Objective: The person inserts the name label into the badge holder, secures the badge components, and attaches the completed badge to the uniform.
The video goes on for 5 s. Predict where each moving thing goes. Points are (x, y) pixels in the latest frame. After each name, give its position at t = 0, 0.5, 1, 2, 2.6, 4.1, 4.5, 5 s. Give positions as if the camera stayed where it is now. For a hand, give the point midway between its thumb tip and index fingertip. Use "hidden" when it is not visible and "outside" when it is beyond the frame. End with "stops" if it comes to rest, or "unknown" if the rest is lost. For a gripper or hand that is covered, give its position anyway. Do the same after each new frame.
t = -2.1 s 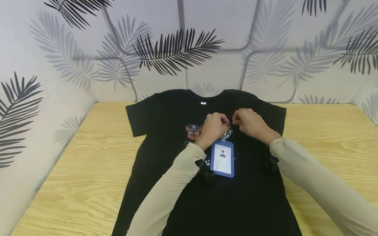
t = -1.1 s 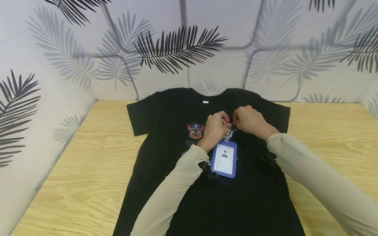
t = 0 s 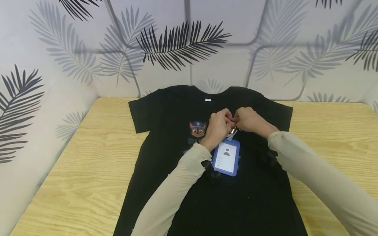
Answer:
right hand: (234, 122) (242, 124) (244, 126) (243, 130) (245, 128) (240, 132) stops

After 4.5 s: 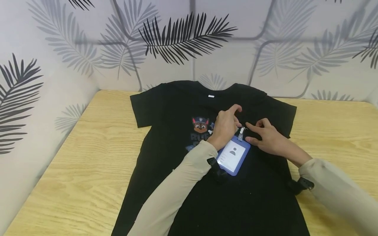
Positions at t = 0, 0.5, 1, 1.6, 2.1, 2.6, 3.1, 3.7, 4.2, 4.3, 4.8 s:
right hand: (243, 130) (244, 132) (243, 131) (249, 129) (250, 127) (246, 123) (245, 123) (245, 124) (247, 127) (248, 127) (250, 125)

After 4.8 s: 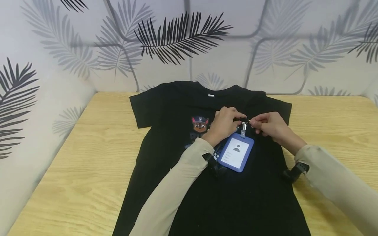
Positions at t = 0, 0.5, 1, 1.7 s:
blue badge holder with name card and metal pin clip: (236, 152) (242, 155) stops

